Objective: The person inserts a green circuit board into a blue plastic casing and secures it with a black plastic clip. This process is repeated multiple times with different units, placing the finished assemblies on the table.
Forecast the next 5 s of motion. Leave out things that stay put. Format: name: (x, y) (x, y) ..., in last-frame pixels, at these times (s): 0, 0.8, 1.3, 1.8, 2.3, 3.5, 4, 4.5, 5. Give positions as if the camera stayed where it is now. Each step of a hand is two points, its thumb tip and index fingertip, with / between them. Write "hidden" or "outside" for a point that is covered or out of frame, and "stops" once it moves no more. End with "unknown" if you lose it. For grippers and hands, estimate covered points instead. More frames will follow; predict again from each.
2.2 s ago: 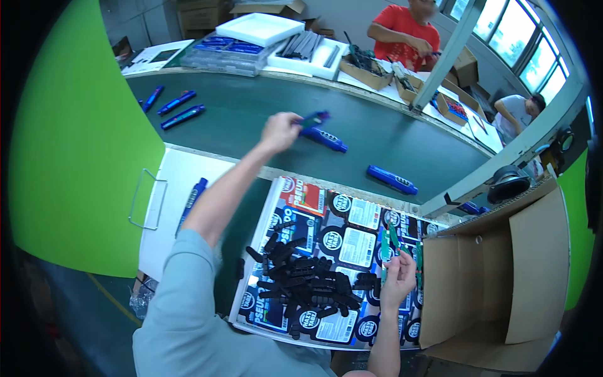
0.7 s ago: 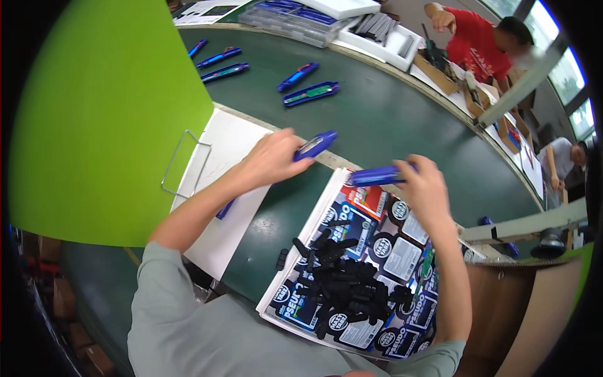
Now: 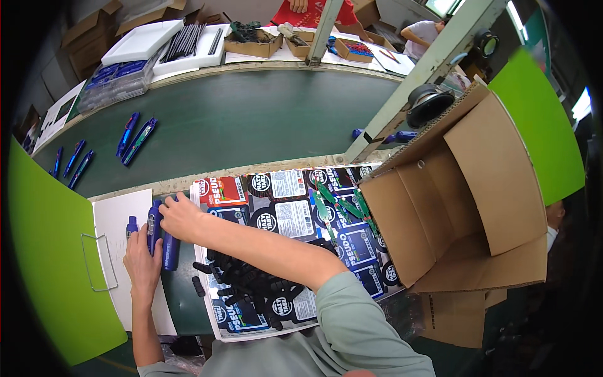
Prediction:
blue plastic casing: (171, 243) (173, 231) stops
pile of black plastic clips: (247, 279) (247, 279) (257, 276) (254, 276) (268, 278) (273, 269) (281, 263) (275, 262) (274, 259)
black plastic clip: (198, 286) hidden hidden (197, 273) hidden hidden hidden hidden hidden
left hand: (155, 241)/(144, 226) (210, 281)/(200, 247) (203, 292)/(199, 266) (201, 281)/(196, 277) (252, 255)/(249, 248) (265, 292)/(257, 243) (278, 302)/(285, 260) (267, 311)/(276, 275) (267, 308)/(276, 273)
right hand: (177, 228)/(173, 224) (310, 274)/(317, 242) (283, 296)/(274, 256) (286, 291)/(283, 257) (283, 291)/(282, 255) (280, 293)/(282, 249) (281, 291)/(286, 247) (283, 293)/(285, 252) (283, 293)/(284, 253)

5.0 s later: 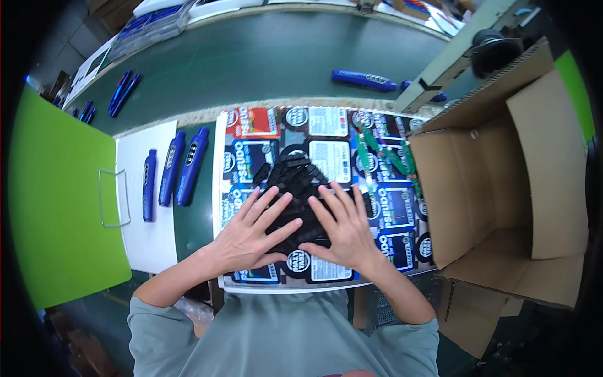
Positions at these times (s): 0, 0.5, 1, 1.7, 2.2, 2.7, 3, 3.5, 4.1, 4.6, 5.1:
blue plastic casing: (364, 80) (364, 80) (359, 74) (254, 162) (268, 176) (377, 230) (364, 215) (326, 164) (344, 156) (352, 164) (315, 147)
pile of black plastic clips: (297, 203) (302, 207) (301, 220) stops
black plastic clip: hidden hidden hidden hidden (321, 173) (344, 168) (360, 165) (390, 159) (344, 161) (345, 168) (318, 144)
left hand: (283, 262)/(300, 223) (325, 136)/(336, 110) (352, 86)/(356, 68) (254, 146)/(267, 137) (283, 175)/(288, 152) (353, 212)/(381, 197) (356, 207)/(369, 196) (327, 174)/(337, 145) (340, 175)/(347, 147) (334, 172)/(342, 151) (309, 155)/(316, 135)
right hand: (303, 247)/(313, 200) (301, 247)/(311, 202) (298, 243)/(310, 199) (352, 192)/(356, 180) (325, 179)/(323, 164) (313, 163)/(316, 145) (366, 148)/(362, 124) (387, 164)/(384, 148) (356, 160)/(362, 151) (358, 163)/(370, 144) (367, 150)/(373, 141)

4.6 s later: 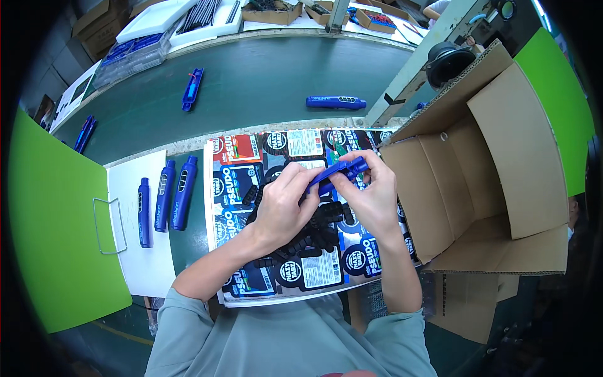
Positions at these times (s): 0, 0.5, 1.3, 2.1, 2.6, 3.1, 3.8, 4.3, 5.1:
blue plastic casing: (328, 178) (291, 161) (230, 188) (255, 191) (268, 194) (291, 196) (293, 187) (215, 102) (216, 82)
black plastic clip: (323, 183) (297, 165) (308, 165) (313, 167) (317, 167) hidden hidden hidden hidden
green circuit board: hidden (339, 170) (336, 179) (277, 200) (280, 202) (298, 195) (304, 183) (232, 103) (218, 83)
left hand: (314, 187)/(319, 168) (290, 175)/(295, 156) (293, 167)/(305, 154) (299, 169)/(314, 156) (304, 171)/(318, 157) (312, 175)/(324, 160) (317, 187)/(319, 162) (250, 114)/(251, 97) (217, 98)/(220, 88)
right hand: (333, 177)/(342, 160) (342, 165)/(347, 156) (373, 157)/(380, 136) (324, 182)/(327, 162) (325, 184)/(326, 164) (330, 177)/(336, 158) (326, 171)/(333, 156) (326, 179)/(332, 165) (279, 188)/(280, 179)

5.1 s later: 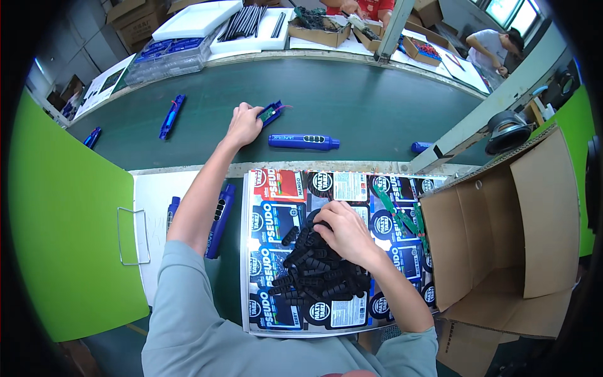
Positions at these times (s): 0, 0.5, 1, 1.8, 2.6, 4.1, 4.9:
blue plastic casing: (265, 117) (169, 133) stops
blue plastic casing: (303, 141) (302, 144) (358, 177) (396, 203) (390, 214) (371, 218) (376, 224)
black plastic clip: (318, 219) (350, 206) (391, 206) (387, 202) (379, 200) (372, 198) (376, 201)
green circuit board: (266, 116) (255, 137) stops
green circuit board: hidden hidden hidden hidden (408, 225) (372, 225) (371, 225)
left hand: (256, 120)/(260, 109) (292, 143)/(294, 128) (339, 157)/(346, 153) (375, 208)/(382, 191) (366, 209)/(373, 194) (357, 202)/(370, 189) (366, 207)/(376, 189)
right hand: (318, 229)/(319, 220) (348, 214)/(356, 199) (385, 214)/(388, 196) (397, 202)/(403, 194) (406, 200)/(407, 188) (391, 217)/(396, 201) (386, 215)/(393, 198)

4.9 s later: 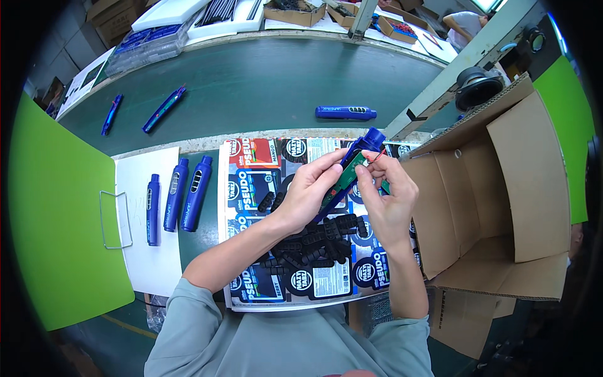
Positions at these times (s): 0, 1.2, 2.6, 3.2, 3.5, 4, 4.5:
blue plastic casing: (347, 173) (359, 169) (368, 95) (360, 97) stops
blue plastic casing: (346, 112) (346, 112) (346, 112) (339, 93) (375, 122) (387, 158) (403, 221)
black plastic clip: hidden hidden hidden hidden (362, 228) (361, 225) (378, 205)
green circuit board: (344, 180) (357, 169) (376, 93) (360, 98) stops
left hand: (339, 165)/(349, 149) (342, 181)/(347, 155) (364, 102)/(367, 94) (292, 122)/(295, 106) (312, 143)/(311, 125) outside (307, 173)/(325, 165)
right hand: (359, 171)/(365, 153) (356, 164)/(373, 146) (336, 186)/(339, 181) (335, 182)/(338, 178) (349, 174)/(346, 173) (360, 236)/(365, 215) (384, 212)/(382, 206)

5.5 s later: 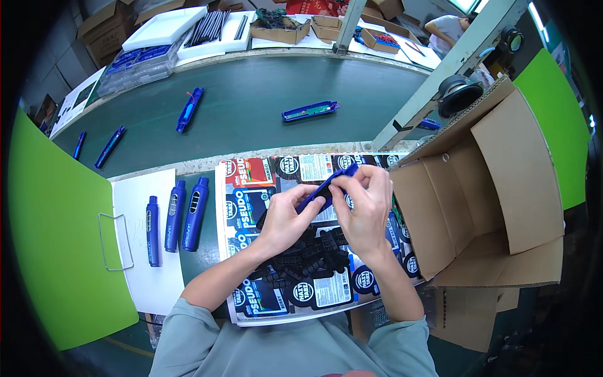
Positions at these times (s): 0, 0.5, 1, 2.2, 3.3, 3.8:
blue plastic casing: (325, 188) (330, 197) (323, 185) (329, 194) (334, 197) (335, 197)
green circuit board: hidden hidden (373, 191) (327, 205) (335, 193) (335, 196)
left hand: (320, 201)/(321, 190) (319, 203)/(321, 189) (312, 195)/(314, 181) (317, 192)/(329, 182) (329, 205)/(335, 185) (328, 210)/(334, 189)
right hand: (335, 189)/(343, 176) (336, 193)/(349, 173) (373, 196)/(375, 191) (345, 193)/(352, 176) (338, 194)/(348, 177) (339, 190)/(347, 178)

